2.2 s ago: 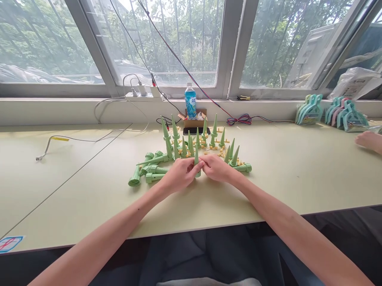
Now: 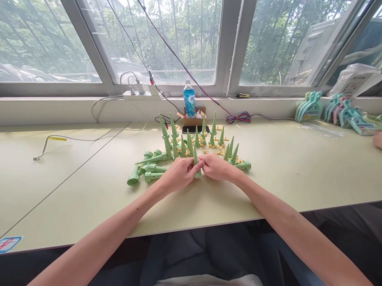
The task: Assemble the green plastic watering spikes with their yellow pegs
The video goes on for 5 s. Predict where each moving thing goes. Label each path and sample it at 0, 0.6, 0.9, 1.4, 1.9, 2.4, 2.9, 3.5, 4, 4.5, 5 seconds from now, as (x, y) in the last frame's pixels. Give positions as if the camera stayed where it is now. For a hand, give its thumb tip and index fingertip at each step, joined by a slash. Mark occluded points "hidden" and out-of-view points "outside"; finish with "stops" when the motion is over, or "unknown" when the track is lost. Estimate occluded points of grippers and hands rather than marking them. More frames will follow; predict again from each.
left hand: (202, 165)/(193, 175) (202, 165)/(191, 176) (203, 165)/(190, 176) (203, 165)/(191, 176) (202, 165)/(191, 176) (200, 166)/(189, 174) (198, 152)/(198, 165) (194, 148)/(197, 165) (199, 156)/(195, 164) (194, 148)/(195, 160) (194, 147)/(195, 162)
right hand: (203, 165)/(206, 168) (203, 166)/(206, 169) (203, 165)/(206, 169) (203, 166)/(205, 169) (203, 166)/(205, 169) (199, 158)/(208, 168) (196, 153)/(204, 165) (196, 154)/(203, 165) (197, 151)/(205, 165) (194, 155)/(200, 163) (194, 156)/(202, 164)

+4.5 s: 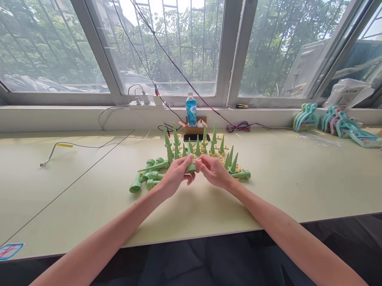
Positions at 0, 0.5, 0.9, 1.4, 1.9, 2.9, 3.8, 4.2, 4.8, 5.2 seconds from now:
left hand: (195, 156)/(197, 168) (195, 155)/(196, 170) (198, 159)/(202, 170) (201, 162)/(197, 172) (197, 157)/(201, 168) (194, 157)/(194, 170) (197, 158)/(201, 169) (202, 166)/(199, 173) (197, 157)/(196, 170) (198, 162)/(186, 171)
right hand: (195, 163)/(201, 171) (195, 164)/(203, 171) (199, 159)/(207, 177) (200, 157)/(209, 176) (199, 158)/(204, 168) (197, 161)/(203, 170) (197, 160)/(201, 174) stops

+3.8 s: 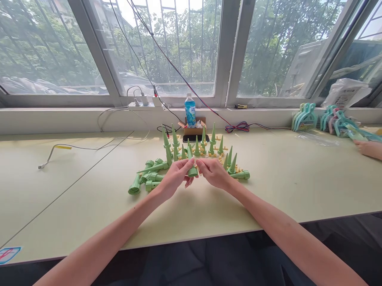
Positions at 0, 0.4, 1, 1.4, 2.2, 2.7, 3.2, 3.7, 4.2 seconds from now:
left hand: (196, 159)/(200, 169) (202, 166)/(198, 174) (196, 158)/(196, 170) (197, 163)/(185, 172) (193, 154)/(194, 168) (193, 156)/(194, 168) stops

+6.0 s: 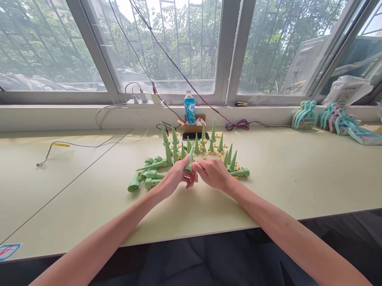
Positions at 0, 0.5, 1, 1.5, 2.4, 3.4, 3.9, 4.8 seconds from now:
small yellow peg: (195, 164) (194, 164) (196, 164) (192, 158) (190, 158) (188, 157) (188, 159) (193, 160)
left hand: (191, 155)/(196, 175) (193, 155)/(196, 170) (194, 157)/(195, 169) (189, 151)/(190, 163) stops
right hand: (192, 164)/(201, 175) (193, 166)/(198, 178) (194, 168)/(204, 174) (191, 155)/(199, 168) (192, 159)/(196, 165) (190, 156)/(192, 164) (189, 160)/(187, 160) (192, 156)/(197, 163)

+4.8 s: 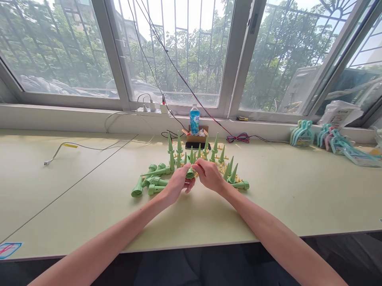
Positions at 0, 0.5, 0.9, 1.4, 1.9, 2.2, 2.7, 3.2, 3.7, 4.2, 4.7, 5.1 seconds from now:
green plastic watering spike: (190, 171) (193, 167) (192, 164) (192, 164) (194, 166) (197, 170) (196, 171) (194, 170) (192, 173) (193, 170) (195, 170) (193, 163)
left hand: (192, 164)/(194, 174) (196, 165)/(192, 173) (198, 166)/(195, 170) (192, 161)/(195, 171) (195, 162)/(193, 169) (196, 165)/(193, 164) (198, 167)/(191, 162) (187, 161)/(188, 172) (189, 162)/(183, 183) (190, 162)/(199, 183) (197, 165)/(193, 174) (201, 170)/(196, 168)

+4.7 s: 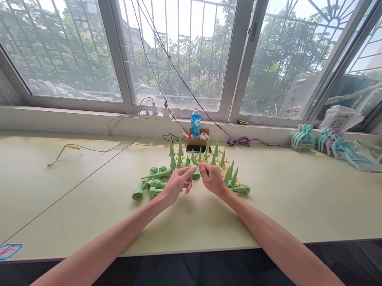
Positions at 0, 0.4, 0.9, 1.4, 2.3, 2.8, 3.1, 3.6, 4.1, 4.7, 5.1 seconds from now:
green plastic watering spike: (196, 173) (193, 166) (193, 168) (195, 167) (194, 170) (199, 173) (200, 171) (199, 171) (200, 173) stops
left hand: (197, 168)/(194, 177) (201, 173)/(196, 171) (190, 163)/(192, 183) (194, 166)/(197, 182) (196, 166)/(192, 177) (200, 171)/(192, 179) (200, 169)/(193, 179) (199, 167)/(191, 179) (200, 170)/(192, 179) (206, 179)/(199, 185) (203, 174)/(199, 185)

